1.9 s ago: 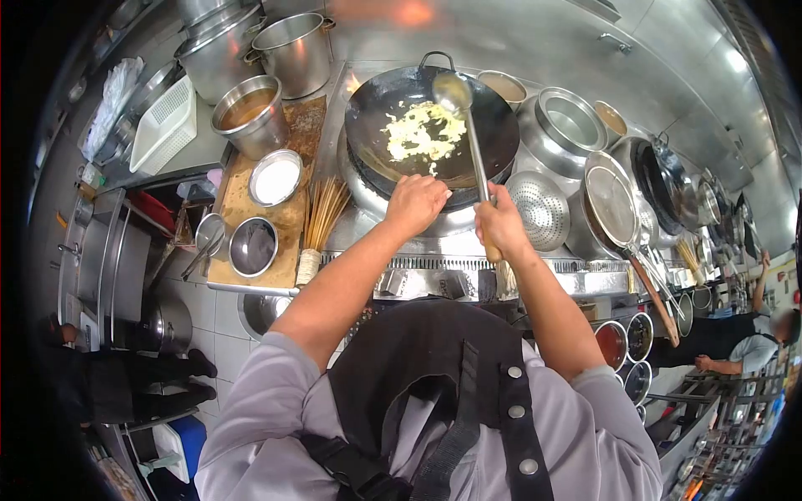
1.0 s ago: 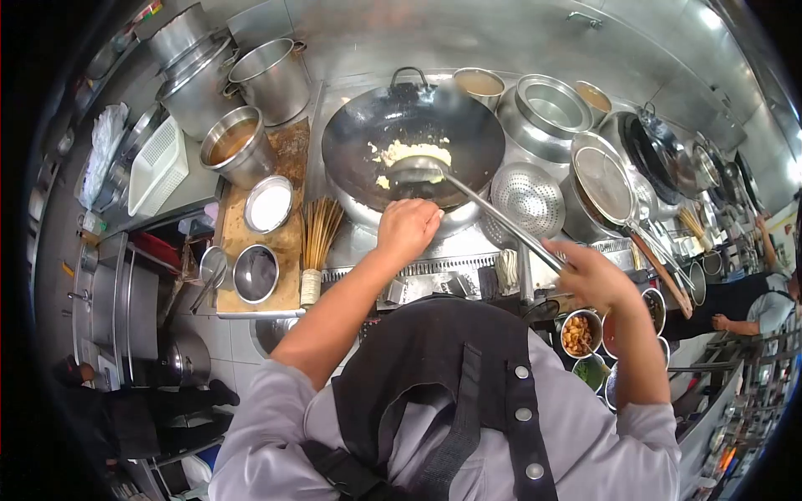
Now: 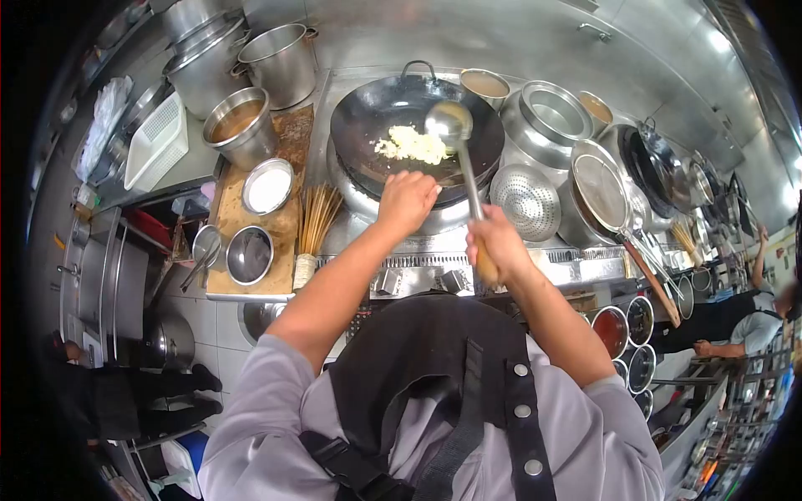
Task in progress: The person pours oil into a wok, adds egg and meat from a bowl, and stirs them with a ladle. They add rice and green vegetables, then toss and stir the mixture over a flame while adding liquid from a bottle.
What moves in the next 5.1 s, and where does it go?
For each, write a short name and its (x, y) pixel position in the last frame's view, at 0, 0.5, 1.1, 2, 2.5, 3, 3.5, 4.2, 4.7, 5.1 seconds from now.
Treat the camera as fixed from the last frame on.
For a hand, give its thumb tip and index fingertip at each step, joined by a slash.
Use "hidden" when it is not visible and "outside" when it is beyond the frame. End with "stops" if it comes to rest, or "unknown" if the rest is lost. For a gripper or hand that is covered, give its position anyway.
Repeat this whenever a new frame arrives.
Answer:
black wok: (417, 135) (415, 132) (414, 131) (418, 161) (420, 167) (415, 158) (410, 147) (417, 182) (460, 301) (457, 315)
long metal ladle with wooden handle: (469, 182) (440, 162) (437, 165) (470, 167) (484, 180) (475, 195) (491, 178) (533, 285) (527, 314) (527, 314)
left hand: (439, 187)/(430, 190) (436, 185)/(426, 187) (437, 186)/(426, 189) (438, 252)/(424, 256) (435, 263)/(417, 268) (431, 252)/(416, 255) (426, 227)/(411, 232) (425, 270)/(409, 272) (456, 353)/(447, 337) (457, 356)/(451, 332)
right hand: (471, 220)/(476, 205) (448, 194)/(450, 181) (465, 193)/(461, 188) (517, 245)/(512, 208) (536, 264)/(531, 228) (531, 274)/(525, 236) (495, 291)/(508, 256) (516, 346)/(534, 325) (501, 497)/(514, 489) outside

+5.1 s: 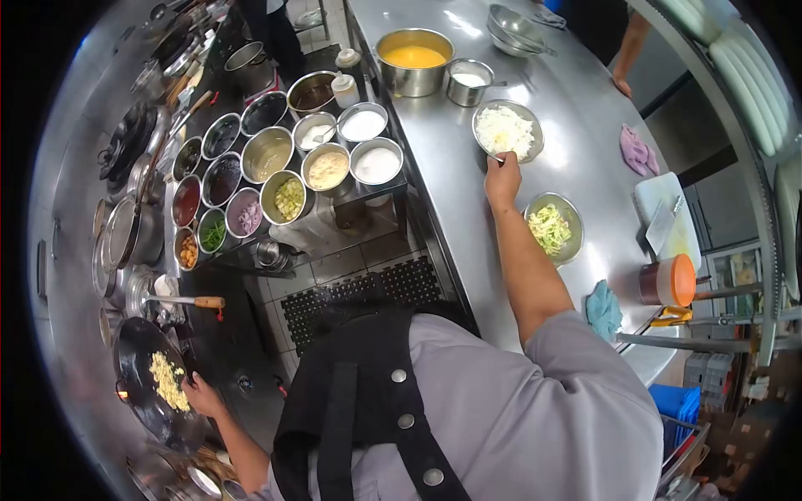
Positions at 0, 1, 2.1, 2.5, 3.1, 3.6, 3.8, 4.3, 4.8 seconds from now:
black wok: (160, 382) (159, 406) (140, 366) (125, 382) (122, 410) (118, 406) (116, 400) (117, 399) (129, 408)
long metal ladle with wooden handle: (173, 299) (173, 299) (173, 299) (168, 300) (88, 342) (129, 376) (118, 359) (131, 356) (131, 367)
steel rice bowl: (508, 132) (151, 406) (484, 134) hidden hidden hidden hidden hidden hidden
left hand: (193, 369)/(184, 373) (203, 390)/(192, 385) (186, 367)/(183, 369) (139, 381)/(143, 388) (134, 393)/(139, 398) (132, 393)/(138, 400) (133, 391)/(138, 398) (132, 389)/(142, 398) (154, 397)/(166, 410)
right hand: (491, 155)/(498, 154) (148, 377)/(159, 387) (339, 208)/(339, 196) (202, 308)/(189, 296) (101, 376)/(94, 367) (119, 375)/(122, 375) (115, 361)/(116, 360) (122, 356)/(123, 356) (129, 363)/(123, 358)

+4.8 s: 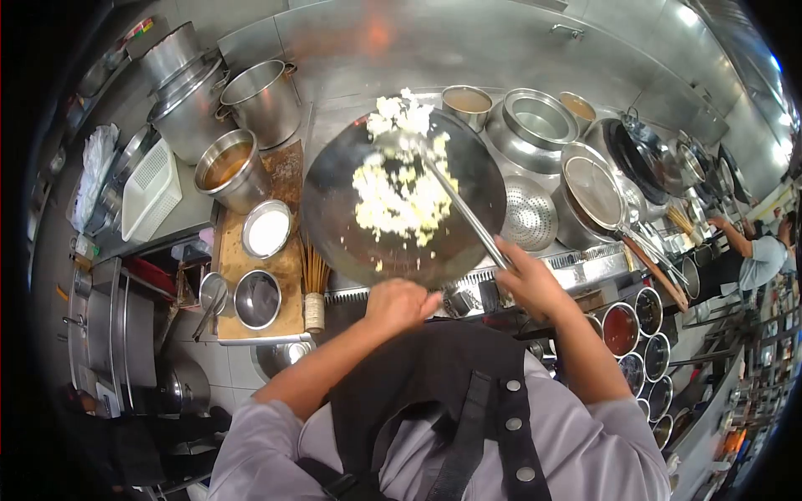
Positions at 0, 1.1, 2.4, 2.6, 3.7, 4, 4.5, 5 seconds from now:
black wok: (405, 197) (410, 178) (400, 172) (401, 173) (399, 202) (396, 177) (399, 201) (399, 203)
long metal ladle with wooden handle: (460, 204) (485, 258) (443, 229) (460, 183) (449, 108) (438, 128) (446, 110) (472, 103)
left hand: (437, 294)/(412, 302) (438, 248)/(415, 257) (436, 231)/(416, 242) (434, 231)/(415, 242) (432, 294)/(413, 297) (435, 253)/(416, 261) (429, 292)/(411, 297) (432, 300)/(411, 302)
right hand: (503, 276)/(500, 244) (553, 324)/(543, 291) (479, 313)/(459, 301) (547, 165)/(475, 189) (464, 10)/(477, 20) (431, 45)/(444, 53) (457, 19)/(468, 24) outside

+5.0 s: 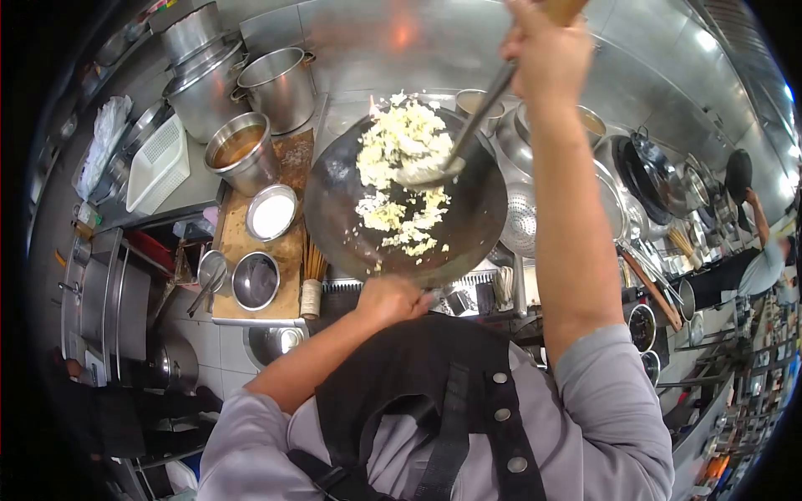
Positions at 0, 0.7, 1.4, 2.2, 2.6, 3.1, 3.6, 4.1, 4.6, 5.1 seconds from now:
black wok: (406, 197) (409, 179) (414, 169) (407, 158) (408, 147) stops
long metal ladle with wooden handle: (485, 106) (451, 119) (458, 137) (484, 74) (433, 103) (442, 93) (465, 111) (450, 138) (418, 138) (417, 110)
left hand: (429, 295)/(408, 295) (432, 262)/(413, 267) (434, 232)/(412, 239) (424, 220)/(404, 229) (427, 207)/(411, 213) (425, 209)/(409, 213) (424, 211)/(407, 216) stops
right hand: outside/(513, 7) (468, 42)/(471, 47) (466, 33)/(475, 38) outside (443, 43)/(454, 46) (438, 23)/(449, 27) (475, 52)/(486, 57) (469, 79)/(481, 80) (424, 88)/(436, 89) (420, 64)/(431, 67)

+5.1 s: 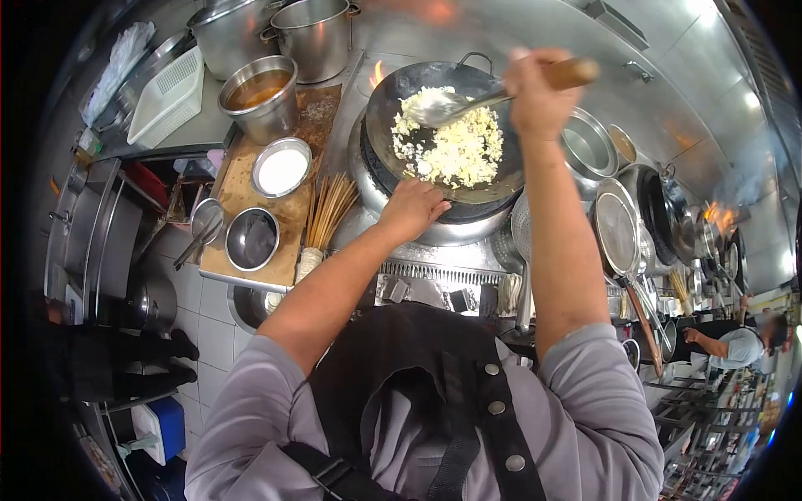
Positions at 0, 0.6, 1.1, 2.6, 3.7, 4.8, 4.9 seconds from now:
black wok: (447, 133) (451, 132) (454, 134) (455, 135) (452, 139) (457, 161) (453, 161)
long metal ladle with wooden handle: (485, 100) (492, 81) (538, 125) (527, 120) (512, 150) (531, 149) (536, 163)
left hand: (448, 204)/(434, 201) (448, 205)/(436, 202) (447, 202)/(434, 201) (446, 205)/(434, 201) (448, 203)/(432, 202) (476, 226)/(449, 229) (473, 228)/(450, 231)
right hand: (503, 50)/(513, 58) (509, 34)/(521, 41) (565, 50)/(573, 59) (562, 47)/(572, 58) (546, 94)/(560, 100) (578, 60)/(584, 70) (576, 55)/(577, 66)

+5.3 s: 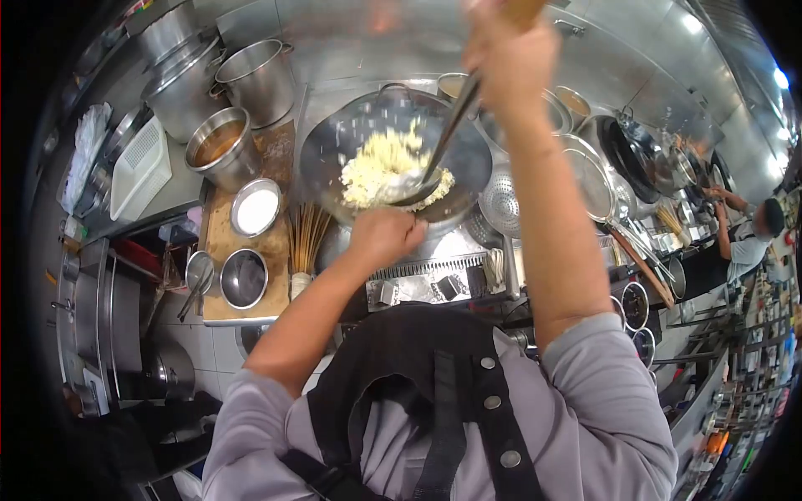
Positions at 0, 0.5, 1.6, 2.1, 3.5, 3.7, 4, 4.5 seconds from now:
black wok: (396, 159) (393, 156) (392, 161) (396, 156) (394, 177) (397, 150) (393, 156) (387, 130)
long metal ladle with wooden handle: (454, 123) (426, 130) (456, 109) (429, 128) (450, 85) (431, 111) (472, 43) (403, 80)
left hand: (424, 225)/(405, 231) (423, 227)/(403, 234) (418, 226)/(394, 234) (419, 222)/(399, 231) (411, 261)/(390, 266) (418, 227)/(397, 234) (408, 233)/(388, 236) (406, 192)/(390, 197)
right hand: (464, 4)/(474, 15) (433, 32)/(448, 34) outside (438, 26)/(450, 36) outside (437, 10)/(449, 19) outside (420, 20)/(433, 25)

